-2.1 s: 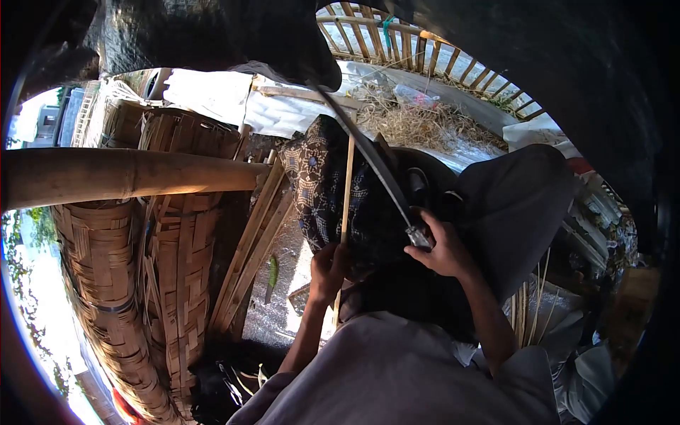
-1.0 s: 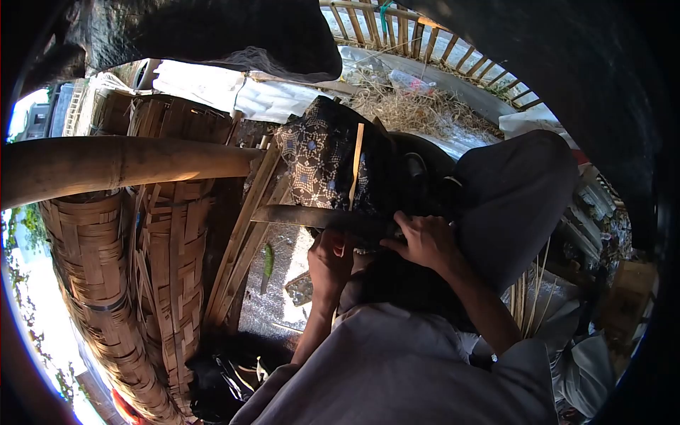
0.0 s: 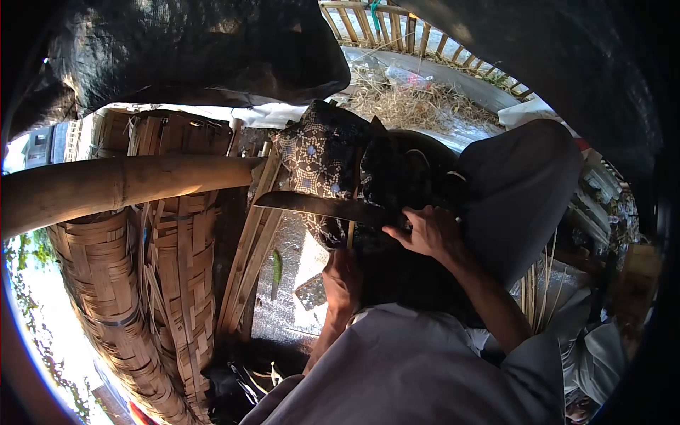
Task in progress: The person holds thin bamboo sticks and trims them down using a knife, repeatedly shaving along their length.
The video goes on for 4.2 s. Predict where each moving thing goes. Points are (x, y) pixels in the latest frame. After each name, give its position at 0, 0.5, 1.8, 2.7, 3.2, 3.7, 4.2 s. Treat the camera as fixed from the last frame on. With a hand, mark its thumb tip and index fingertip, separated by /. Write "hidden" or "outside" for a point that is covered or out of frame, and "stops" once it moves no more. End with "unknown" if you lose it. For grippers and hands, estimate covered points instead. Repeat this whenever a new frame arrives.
long-bladed knife: (345, 210) (344, 205) (346, 192) (332, 235) (376, 106) (339, 158) (346, 218)
thin bamboo stick: (351, 232) (349, 239) (342, 231) (343, 221) (334, 250) (312, 234) (338, 228)
left hand: (350, 252)/(351, 257) (348, 260)/(350, 269) (338, 245)/(345, 263) (337, 234)/(344, 240) (329, 266)/(337, 277) (318, 243)/(325, 233) (339, 235)/(346, 242)
right hand: (386, 234)/(411, 221) (389, 233)/(412, 229) (394, 228)/(412, 217) (379, 237)/(402, 219) (408, 147)/(432, 163) (392, 198)/(413, 200) (382, 220)/(400, 193)

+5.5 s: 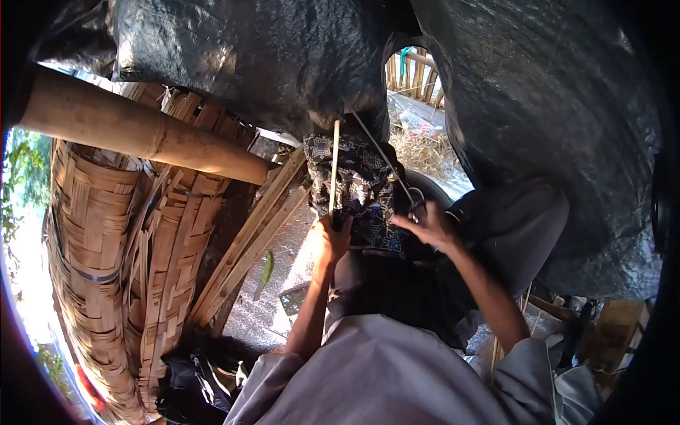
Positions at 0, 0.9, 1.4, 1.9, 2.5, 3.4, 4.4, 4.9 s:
long-bladed knife: (388, 163) (429, 122) (365, 173) (344, 206) (339, 212) (353, 177) (431, 73) (415, 98)
thin bamboo stick: (330, 212) (286, 229) (360, 201) (354, 221) (353, 205) (372, 199) (349, 209) (373, 159)
left hand: (347, 216)/(336, 224) (291, 238)/(296, 240) (357, 203)/(359, 208) (357, 218)/(360, 227) (353, 212)/(350, 224) (364, 199)/(373, 217) (341, 219)/(354, 234) (373, 148)/(380, 156)
right hand: (396, 221)/(413, 223) (446, 176)/(466, 199) (398, 205)/(413, 214) (387, 219)/(408, 212) (390, 223)/(409, 210) (414, 203)/(422, 195) (461, 137)/(454, 165) (425, 174)/(424, 176)

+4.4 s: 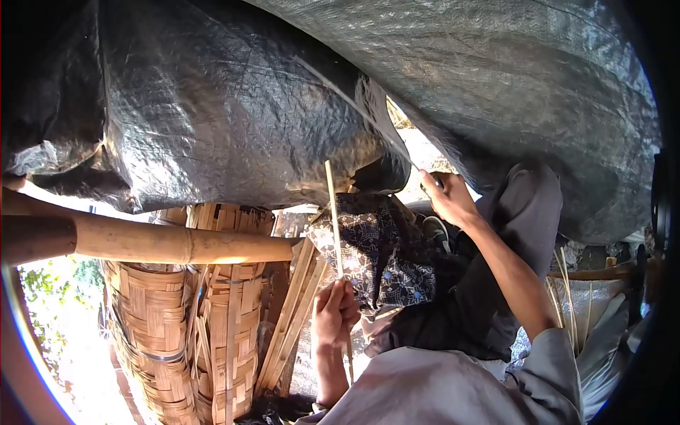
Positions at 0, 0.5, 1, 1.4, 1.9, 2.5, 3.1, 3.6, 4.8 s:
long-bladed knife: (374, 125) (363, 159) (381, 184) (387, 193) (395, 168) (398, 171) (389, 177) (376, 185) (357, 240)
thin bamboo stick: (340, 271) (344, 227) (356, 200) (373, 203) (379, 215) (356, 223) (369, 246) (361, 287) (362, 259)
left hand: (336, 281)/(349, 290) (341, 218)/(349, 223) (353, 144)/(348, 143) (351, 167)/(352, 167) (376, 323)/(390, 326) (343, 292)/(353, 292) (350, 299)/(358, 289) (340, 350)/(351, 352) (356, 307)/(352, 303)
right hand: (421, 172)/(431, 196) (392, 223)/(402, 219) (378, 244)/(377, 243) (374, 235)/(382, 240) (379, 209)/(387, 216) (387, 208)/(395, 216) (384, 220)/(394, 223) (382, 232)/(400, 235) (388, 270)/(407, 258)

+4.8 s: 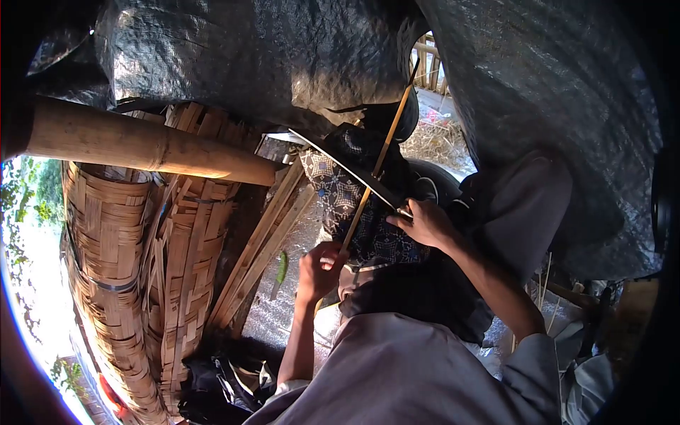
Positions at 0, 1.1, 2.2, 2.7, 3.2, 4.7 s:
long-bladed knife: (361, 177) (373, 182) (373, 186) (372, 188) (351, 212) (348, 189)
thin bamboo stick: (363, 200) (369, 191) (371, 191) (375, 187) (371, 202) (351, 207)
left hand: (346, 254)/(340, 248) (354, 234)/(355, 239) (353, 235)/(355, 238) (354, 234)/(355, 237) (351, 260)/(352, 268) (338, 277)/(340, 280)
right hand: (390, 220)/(409, 212) (412, 189)/(396, 223) (404, 194)/(396, 227) (397, 200)/(398, 229) (388, 229)/(402, 231) (398, 215)/(415, 204)

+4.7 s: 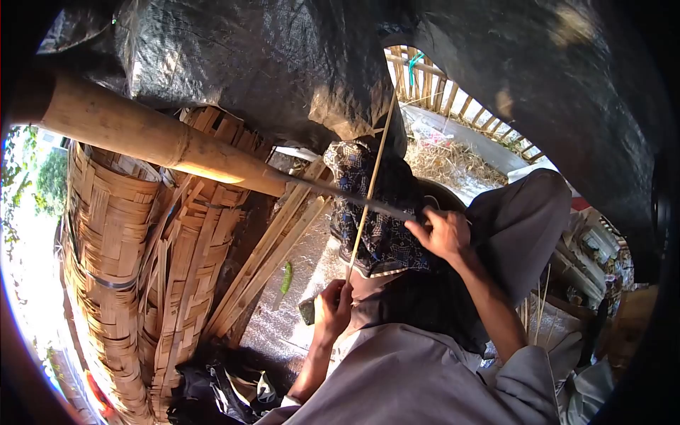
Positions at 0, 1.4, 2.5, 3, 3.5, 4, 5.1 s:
long-bladed knife: (361, 201) (357, 258) (354, 248) (344, 254) (367, 222) (375, 194) (378, 223)
thin bamboo stick: (363, 218) (366, 188) (377, 219) (375, 217) (377, 225) (379, 218) (382, 215)
patterned batik cloth: (377, 212) (377, 212) (377, 212) (377, 212) (377, 212) (377, 212) (385, 197)
left hand: (349, 285)/(350, 289) (350, 267)/(358, 276) (359, 278)/(362, 278) (359, 279)/(363, 276) (356, 294)/(360, 288) (349, 305)/(353, 298) (380, 243)/(366, 225)
right hand: (409, 226)/(425, 217) (416, 267)/(442, 253) (398, 262)/(419, 245) (393, 265)/(416, 248) (408, 237)/(429, 224) (415, 229)/(436, 224) (410, 259)/(424, 249)

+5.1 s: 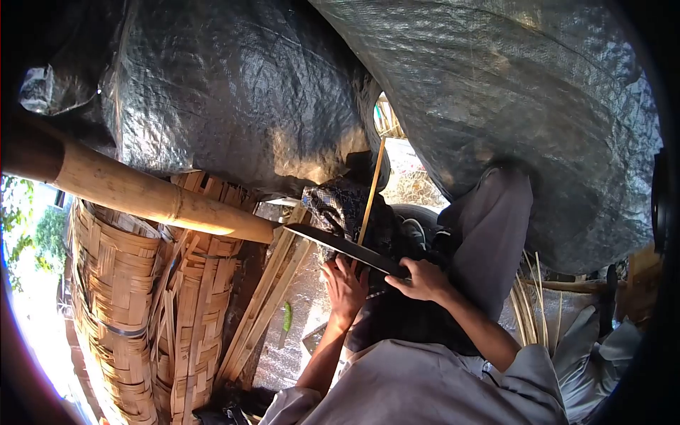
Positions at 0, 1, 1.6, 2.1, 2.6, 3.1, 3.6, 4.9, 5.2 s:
long-bladed knife: (356, 252) (391, 208) (386, 191) (339, 235) (320, 219) (354, 226) (336, 223) (351, 160) (349, 162)
thin bamboo stick: (359, 244) (319, 250) (339, 233) (350, 206) (347, 173) (375, 188) (368, 195) (362, 191) (359, 188)
patterned batik cloth: (356, 228) (385, 251) stops
left hand: (362, 270)/(346, 256) (338, 280)/(329, 286) (335, 249)/(341, 251) (348, 235)/(349, 234) (346, 197)/(352, 177) (371, 218)/(379, 205) (364, 221)/(368, 222) (367, 224)/(371, 210) (361, 214)/(367, 203)
right hand: (390, 279)/(403, 268) (402, 258)/(411, 263) (418, 243)/(419, 253) (383, 223)/(390, 191) (383, 221)/(395, 188) (397, 222)/(411, 186) (385, 229)/(391, 199) (394, 166)/(414, 167) (393, 176)/(405, 185)

